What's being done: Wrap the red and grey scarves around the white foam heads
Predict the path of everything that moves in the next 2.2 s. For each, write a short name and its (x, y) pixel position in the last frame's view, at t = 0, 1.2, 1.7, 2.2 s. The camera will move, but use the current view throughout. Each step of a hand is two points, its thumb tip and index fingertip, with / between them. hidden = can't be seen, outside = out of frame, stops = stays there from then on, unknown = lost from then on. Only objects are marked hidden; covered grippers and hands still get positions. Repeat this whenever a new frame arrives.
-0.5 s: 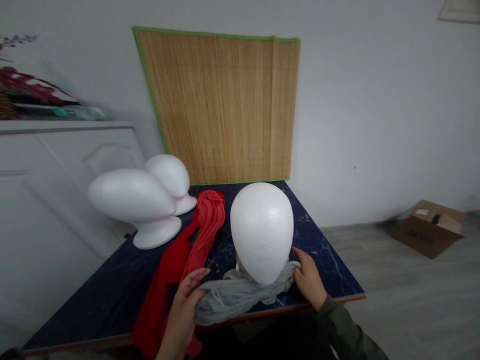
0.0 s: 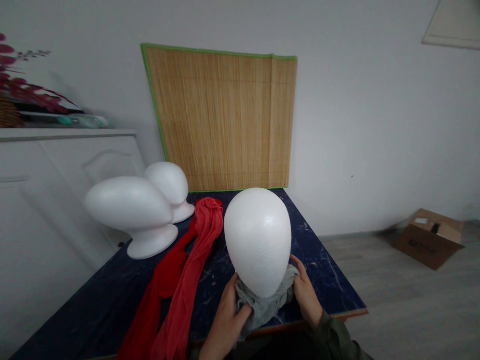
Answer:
white foam head: (258, 241) hidden (284, 181) (286, 181)
grey scarf: (265, 304) hidden (274, 213) (276, 211)
coral-red scarf: (193, 270) (193, 270) (193, 270) (215, 218)
left hand: (247, 302)/(242, 271) (265, 272)/(265, 258) (249, 253)/(250, 243) (222, 240)/(222, 230)

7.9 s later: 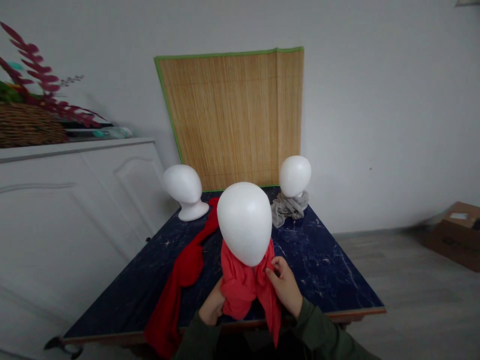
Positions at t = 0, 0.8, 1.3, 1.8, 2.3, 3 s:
white foam head: (245, 223) (245, 223) (247, 220) (280, 210) (315, 201) (312, 198)
coral-red scarf: (246, 283) (245, 278) (250, 274) (275, 258) (305, 240) (300, 235)
dark red scarf: (185, 270) (185, 270) (185, 270) (185, 270) (185, 270) (188, 256)
right hand: (267, 268)/(271, 265) (257, 291)/(252, 276) (273, 258)/(267, 252) (291, 255)/(291, 241) (316, 242)/(317, 239) (308, 244)/(317, 236)

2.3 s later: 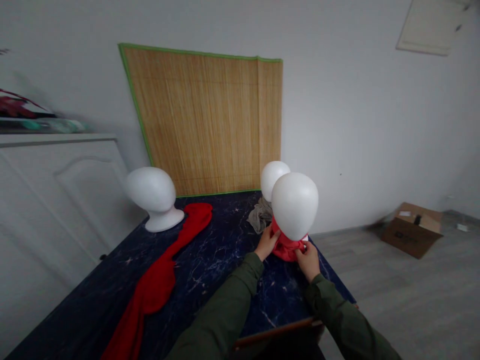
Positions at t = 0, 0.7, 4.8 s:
white foam head: (153, 193) (153, 193) (203, 256)
coral-red scarf: (287, 246) (279, 240) (276, 256)
left hand: (280, 229)/(280, 220) (197, 237)/(190, 228) (223, 289)/(210, 271)

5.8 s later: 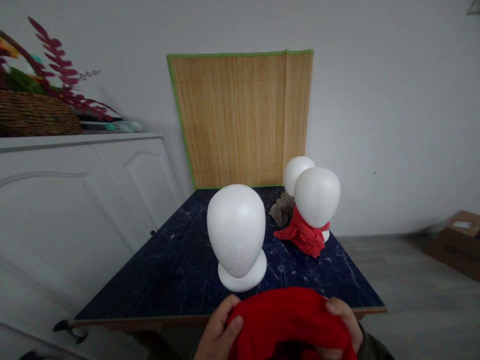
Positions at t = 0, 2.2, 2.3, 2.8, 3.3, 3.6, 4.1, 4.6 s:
dark red scarf: (285, 315) (264, 212) (264, 184) (290, 262) (281, 255) (287, 259) (241, 301) (241, 297)
left hand: (244, 321)/(248, 319) (118, 168)/(128, 137) (124, 147)/(127, 115) (165, 201)/(169, 195) (197, 292)/(209, 276) (200, 296)/(211, 274) (247, 303)/(249, 285) (224, 287)/(225, 278)
right hand: (314, 300)/(297, 314) (307, 225)/(297, 212) (299, 194)/(292, 181) (274, 230)/(268, 218) (283, 276)/(290, 249) (298, 283)/(297, 277) (252, 293)/(251, 281) (267, 283)/(261, 274)

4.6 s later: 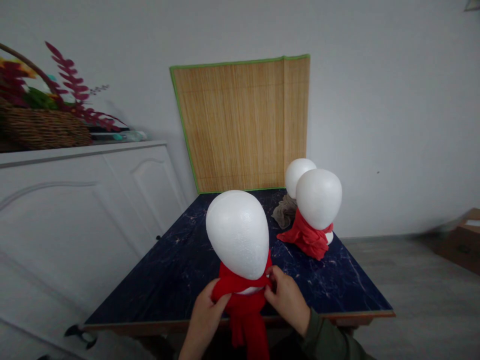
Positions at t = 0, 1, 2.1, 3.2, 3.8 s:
white foam head: (239, 234) (294, 241) (355, 245) stops
dark red scarf: (245, 300) (288, 303) (317, 289) stops
left hand: (228, 291)/(229, 281) (271, 267)/(272, 257) (260, 275)/(264, 268) (260, 276)/(270, 274) (260, 277)/(269, 275)
right hand: (270, 287)/(264, 277) (325, 287)/(321, 272) (286, 321)/(276, 317) (256, 291)/(253, 297) (256, 290)/(253, 298)

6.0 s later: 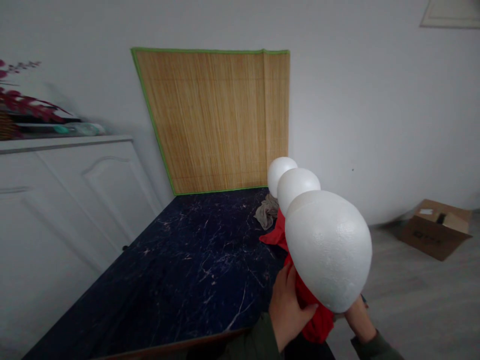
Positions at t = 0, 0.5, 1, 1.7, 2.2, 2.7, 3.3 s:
white foam head: (329, 249) (267, 219) (220, 204) (225, 206) (229, 204) (238, 200) (235, 202)
dark red scarf: (315, 315) (250, 288) (226, 248) (219, 250) (209, 245) (216, 238) (215, 255)
left hand: (318, 311)/(299, 266) (250, 269)/(244, 241) (221, 241)/(216, 227) (208, 237)/(213, 231) (186, 235)/(191, 232) unknown

